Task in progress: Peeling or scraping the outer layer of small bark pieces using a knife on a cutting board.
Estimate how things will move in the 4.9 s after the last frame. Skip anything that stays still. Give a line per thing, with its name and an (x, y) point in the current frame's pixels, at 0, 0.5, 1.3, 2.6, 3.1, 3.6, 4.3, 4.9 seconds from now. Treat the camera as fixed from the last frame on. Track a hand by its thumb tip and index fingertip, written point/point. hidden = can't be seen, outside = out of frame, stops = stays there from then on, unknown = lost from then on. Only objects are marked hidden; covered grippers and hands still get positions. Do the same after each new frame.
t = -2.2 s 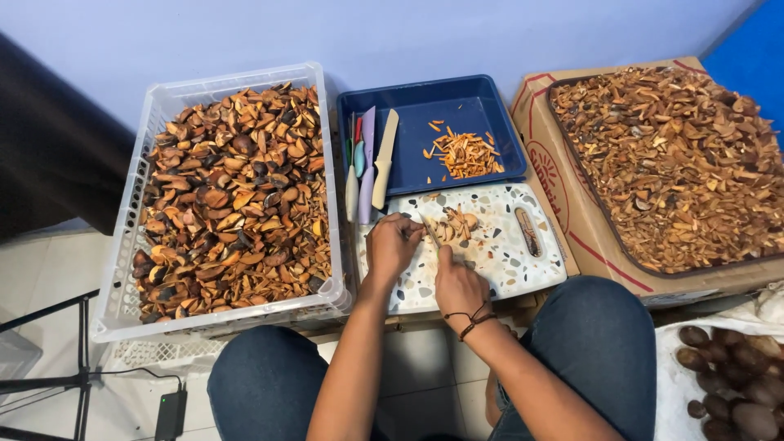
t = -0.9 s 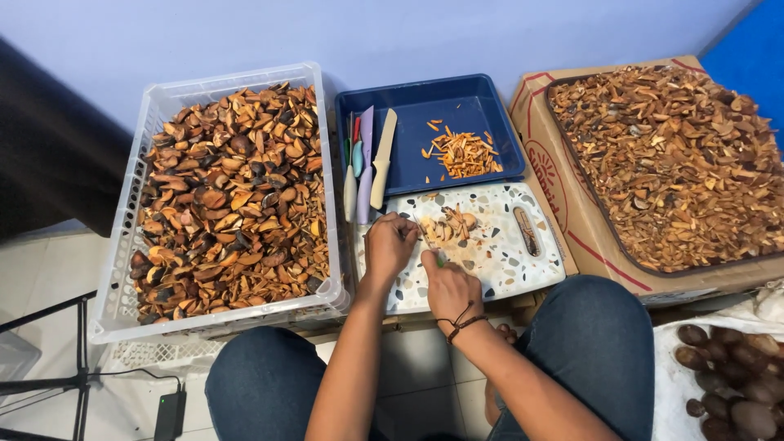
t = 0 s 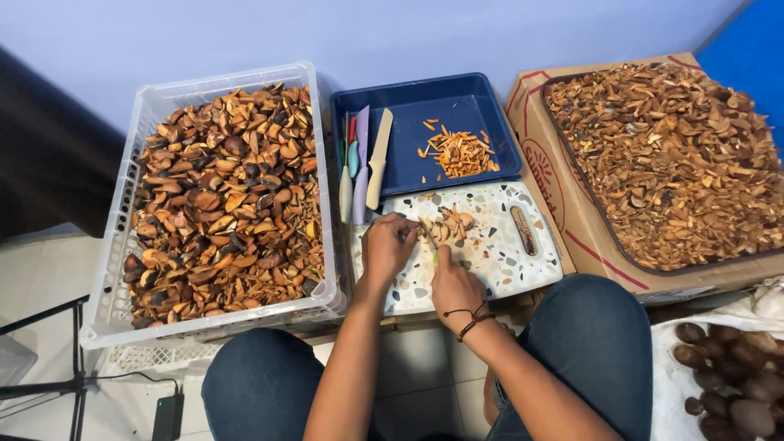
green-handled knife: (432, 247) (439, 248) (457, 230) (449, 239) (438, 240) (432, 242) (432, 241) (435, 253)
right hand: (438, 268)/(440, 260) (440, 267)/(449, 263) (459, 248)/(465, 250) (458, 256)/(463, 259) (446, 264)/(445, 250) (440, 270)/(440, 252) (439, 274)/(439, 258) (442, 284)/(437, 279)

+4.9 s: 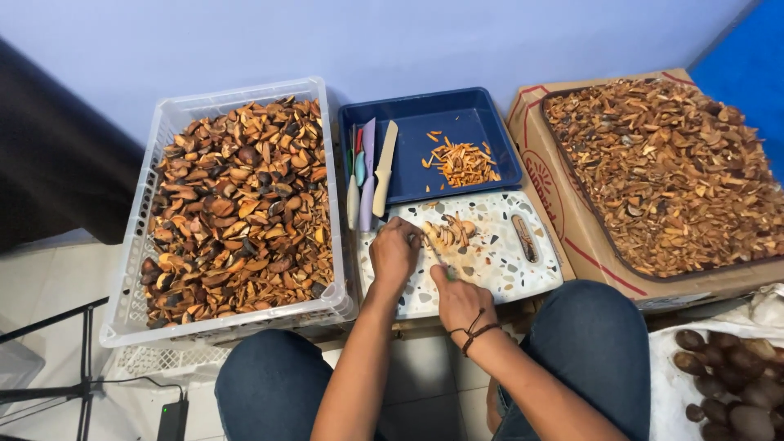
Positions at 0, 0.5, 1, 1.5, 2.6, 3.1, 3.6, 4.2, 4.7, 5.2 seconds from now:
green-handled knife: (439, 258) (443, 268) (444, 269) (465, 266) (466, 273) (462, 274) (460, 273) (430, 268) (465, 250) (455, 252)
small brown bark piece: hidden hidden hidden hidden hidden hidden (444, 228) (413, 201) (425, 216) (423, 235)
left hand: (419, 238)/(421, 237) (420, 237)/(420, 236) (437, 248)/(422, 217) (432, 227)/(433, 218) (445, 241)/(443, 231) (447, 245)/(438, 237) (443, 240)/(447, 220) (414, 205)/(414, 197) (429, 226)/(433, 210) (426, 239)/(427, 230)
right hand: (446, 289)/(441, 284) (461, 303)/(454, 280) (463, 291)/(448, 267) (485, 288)/(481, 289) (484, 293)/(486, 300) (478, 292)/(480, 299) (467, 292)/(478, 297) (440, 284)/(445, 277) (473, 275)/(477, 271) (462, 276)/(463, 261)

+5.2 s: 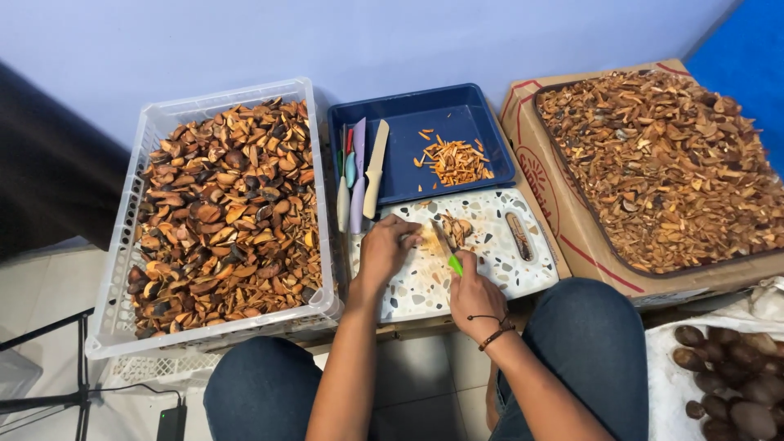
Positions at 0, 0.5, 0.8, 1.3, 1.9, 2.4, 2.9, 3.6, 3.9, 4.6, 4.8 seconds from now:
green-handled knife: (448, 252) (441, 243) (438, 235) (437, 236) (436, 238) (437, 240) (434, 245) (432, 246) (430, 245) (430, 246) (436, 262)
right hand: (456, 276)/(457, 261) (448, 267)/(450, 249) (445, 256)/(444, 241) (444, 258)/(443, 242) (444, 258)/(442, 241) (443, 263)/(442, 242) (443, 270)/(440, 247) (441, 269)/(436, 247) (440, 269)/(435, 251) (440, 281)/(433, 258) (443, 297)/(436, 274)

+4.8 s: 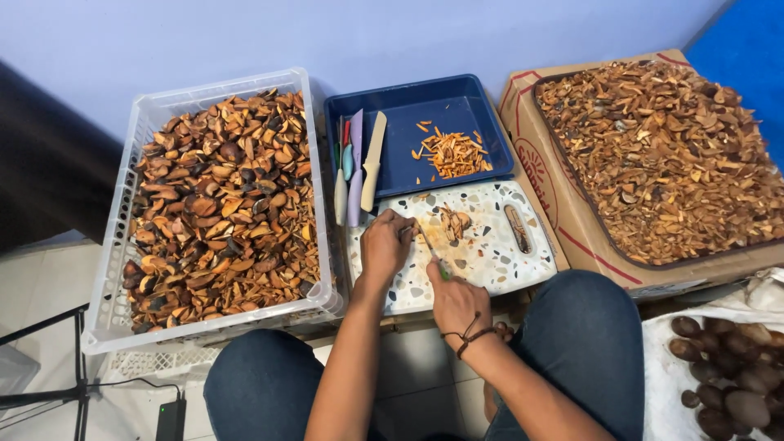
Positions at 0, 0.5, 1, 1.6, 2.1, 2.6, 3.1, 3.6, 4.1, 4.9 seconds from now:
green-handled knife: (434, 255) (432, 243) (428, 237) (425, 238) (431, 247) (429, 239) (428, 238) (425, 233) (422, 234) (428, 241)
right hand: (440, 290)/(433, 268) (437, 267)/(438, 250) (435, 264)/(433, 250) (433, 266)/(430, 250) (443, 283)/(437, 263) (435, 263)/(435, 247) (435, 260)/(433, 246) (429, 263)/(431, 245) (429, 265)/(427, 245) (435, 265)/(436, 248)

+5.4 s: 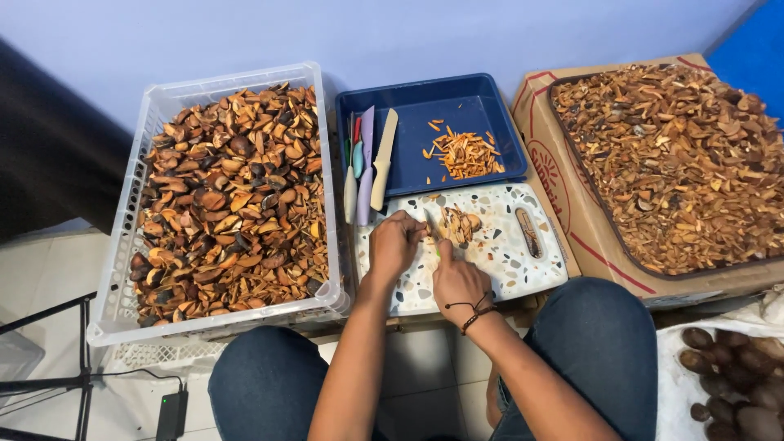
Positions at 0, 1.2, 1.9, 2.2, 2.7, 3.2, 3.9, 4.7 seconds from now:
right hand: (440, 266)/(441, 251) (451, 288)/(446, 267) (446, 275)/(446, 256) (446, 272)/(446, 254) (440, 258)/(441, 241) (443, 267)/(445, 254) (443, 270)/(444, 254) (450, 266)/(453, 251)

